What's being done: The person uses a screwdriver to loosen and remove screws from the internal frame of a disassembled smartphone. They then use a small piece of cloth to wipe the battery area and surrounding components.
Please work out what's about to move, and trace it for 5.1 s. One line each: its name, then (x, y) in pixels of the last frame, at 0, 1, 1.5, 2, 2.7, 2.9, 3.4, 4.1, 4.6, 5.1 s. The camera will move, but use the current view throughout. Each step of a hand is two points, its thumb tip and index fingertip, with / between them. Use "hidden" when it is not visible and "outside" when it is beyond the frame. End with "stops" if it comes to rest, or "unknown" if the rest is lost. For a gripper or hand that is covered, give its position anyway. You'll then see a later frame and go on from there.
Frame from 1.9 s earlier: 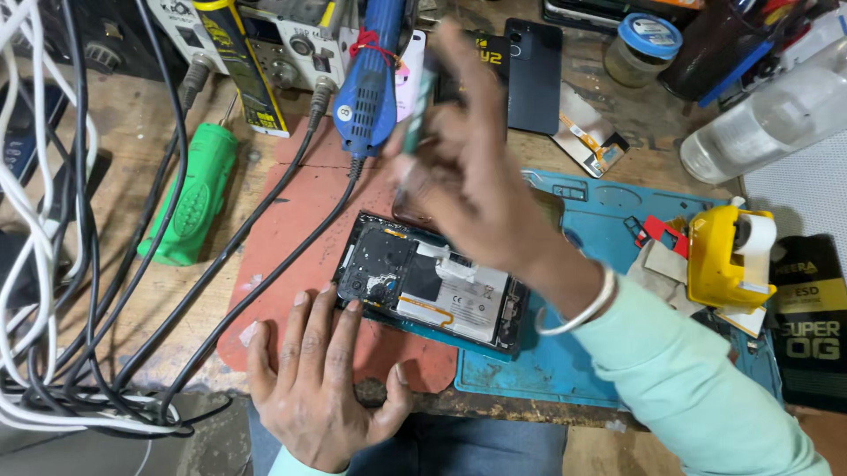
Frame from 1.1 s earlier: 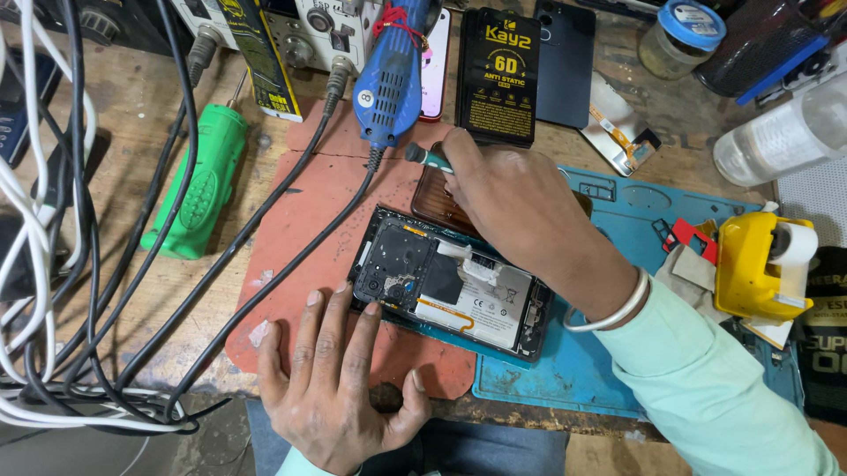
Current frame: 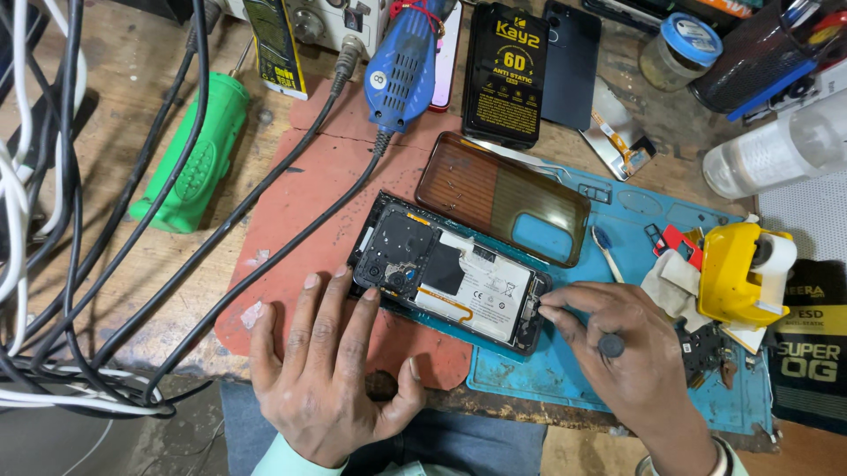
green precision screwdriver: (607, 342) (626, 337) (568, 309) (588, 286) (553, 267) (550, 267) (562, 266) stops
opened smartphone with exposed battery: (451, 274) (451, 274) (389, 275) (371, 283) (378, 274) stops
left hand: (411, 350)/(366, 290) (404, 348)/(358, 286) (341, 372)/(270, 321) (445, 402)/(418, 338) (497, 369)/(458, 281) (497, 368)/(450, 281) (499, 370)/(452, 291) (506, 368)/(459, 283) stops
right hand: (551, 313)/(598, 322) (558, 325)/(613, 324) (509, 320)/(552, 305) (546, 290)/(608, 262) (514, 280)/(622, 232) (514, 279)/(618, 231) (522, 277)/(635, 231) stops

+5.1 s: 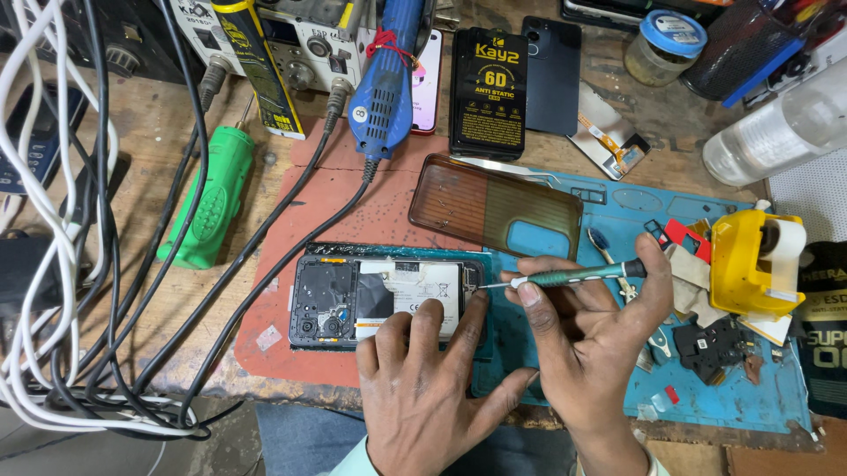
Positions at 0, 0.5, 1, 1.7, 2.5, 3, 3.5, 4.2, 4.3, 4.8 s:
green precision screwdriver: (566, 276) (562, 278) (524, 276) (513, 266) (562, 277) (555, 281) (541, 279) (501, 282) (497, 281) (504, 274)
left hand: (528, 380)/(475, 297) (525, 379)/(477, 298) (524, 387)/(484, 302) (528, 392)/(491, 295) (551, 400)/(518, 312) (539, 397)/(509, 315) (535, 395)/(510, 308) (482, 400)/(461, 334) (474, 405)/(453, 336) (426, 393)/(395, 321)
right hand: (529, 292)/(636, 234) (526, 295)/(629, 238) (497, 293)/(563, 230) (485, 290)/(545, 216) (534, 302)/(613, 227) (522, 305)/(595, 235) (514, 300)/(581, 233) (481, 305)/(522, 233) (477, 305)/(519, 231) (475, 294)/(538, 208)

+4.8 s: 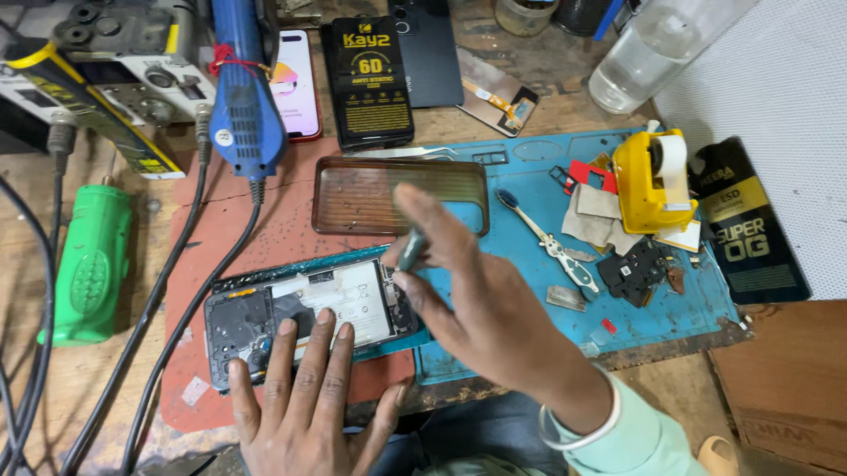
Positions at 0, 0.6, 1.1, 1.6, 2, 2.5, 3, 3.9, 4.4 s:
green precision screwdriver: (412, 251) (370, 163) (372, 166) (464, 347) (513, 286) (525, 311) (487, 358) (513, 353) (528, 291)
left hand: (392, 387)/(341, 326) (434, 397)/(356, 325) (435, 397)/(357, 321) (437, 394)/(361, 321) (438, 393)/(361, 317) (439, 402)/(403, 332) (441, 397)/(405, 327) (440, 389)/(416, 325) (444, 389)/(418, 328)
right hand: (396, 279)/(419, 179) (365, 203)/(389, 175) (370, 199)/(388, 179) (449, 342)/(442, 328) (472, 308)/(479, 293) (487, 325)/(502, 290) (465, 353)/(477, 345) (469, 336)/(485, 334) (486, 305)/(526, 242)

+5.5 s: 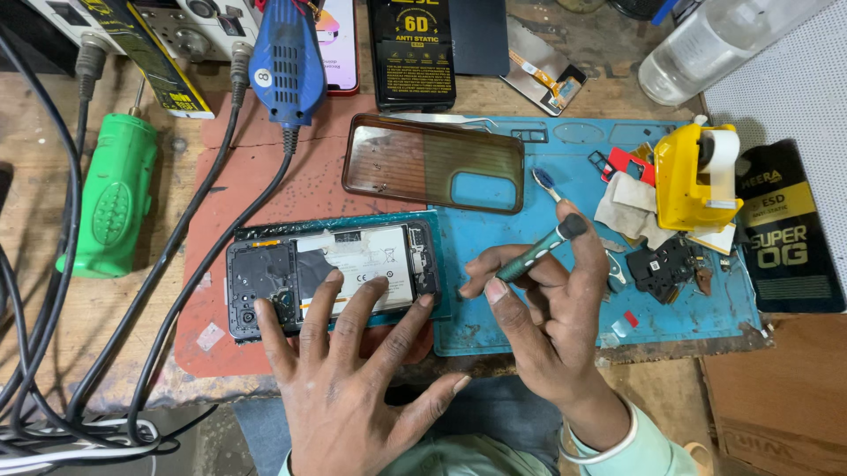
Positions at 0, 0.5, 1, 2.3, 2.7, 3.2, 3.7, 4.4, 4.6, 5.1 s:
green precision screwdriver: (531, 257) (529, 257) (529, 257) (471, 347) (455, 354) (459, 344) (458, 332) (464, 341) (467, 339) (465, 333)
left hand: (466, 380)/(426, 300) (462, 371)/(425, 300) (457, 368)/(432, 305) (443, 365)/(403, 302) (441, 365)/(405, 304) (445, 360)/(411, 301) (446, 354)/(412, 300) stops
right hand: (497, 286)/(567, 207) (499, 287)/(566, 209) (499, 289)/(567, 209) (462, 351)/(458, 299) (450, 358)/(439, 299) (463, 356)/(444, 298) (464, 346)/(443, 275) (474, 359)/(439, 288) (479, 356)/(443, 286) (476, 351)/(439, 286)

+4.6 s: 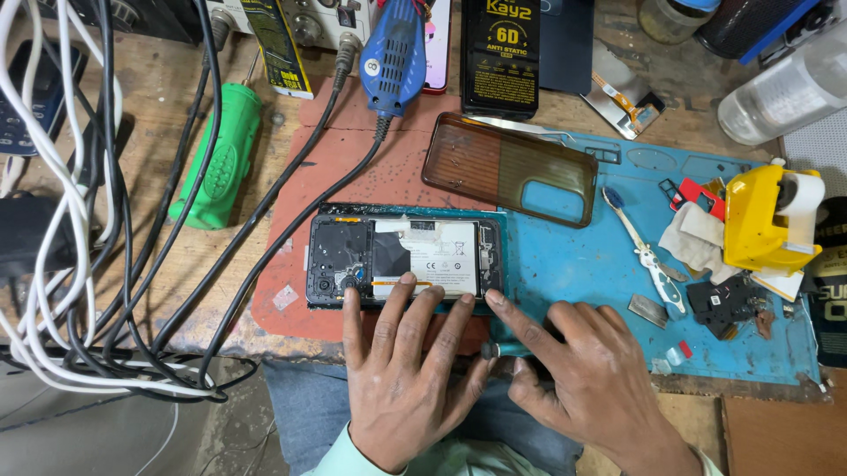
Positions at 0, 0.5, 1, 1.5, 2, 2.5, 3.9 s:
green precision screwdriver: (511, 349) (509, 343) (508, 346) (508, 346) (612, 308) (578, 286) (525, 276)
left hand: (486, 359)/(467, 297) (490, 357)/(466, 297) (487, 357)/(466, 297) (488, 358)/(467, 296) (492, 354)/(484, 299) (494, 360)/(487, 313) (495, 357)/(489, 304)
right hand: (520, 368)/(495, 294) (516, 363)/(490, 292) (515, 361)/(491, 291) (513, 363)/(494, 295) (580, 309)/(600, 272) (554, 304)/(674, 259) (503, 305)/(561, 236)

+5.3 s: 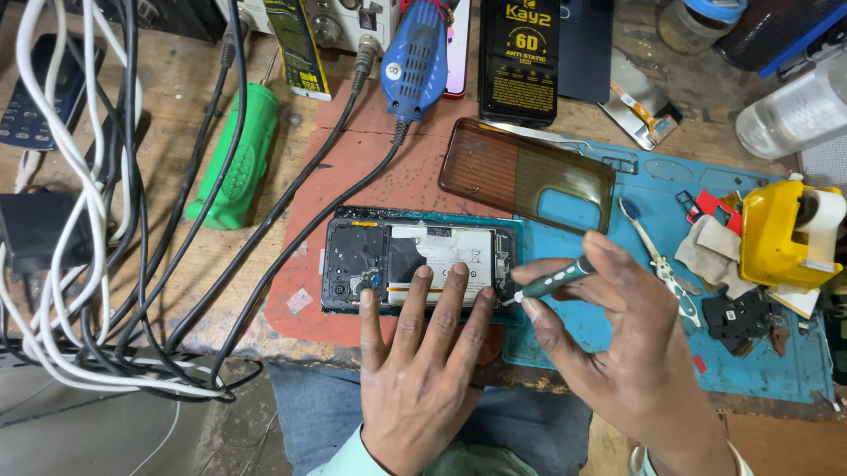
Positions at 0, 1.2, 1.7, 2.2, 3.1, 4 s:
green precision screwdriver: (549, 282) (511, 122) (504, 123) (523, 253) (592, 180) (578, 193)
right hand: (525, 305)/(594, 233) (487, 164)/(516, 128) (485, 152)/(512, 128) (526, 247)/(527, 231) (565, 208)/(664, 128) (543, 216)/(628, 150)

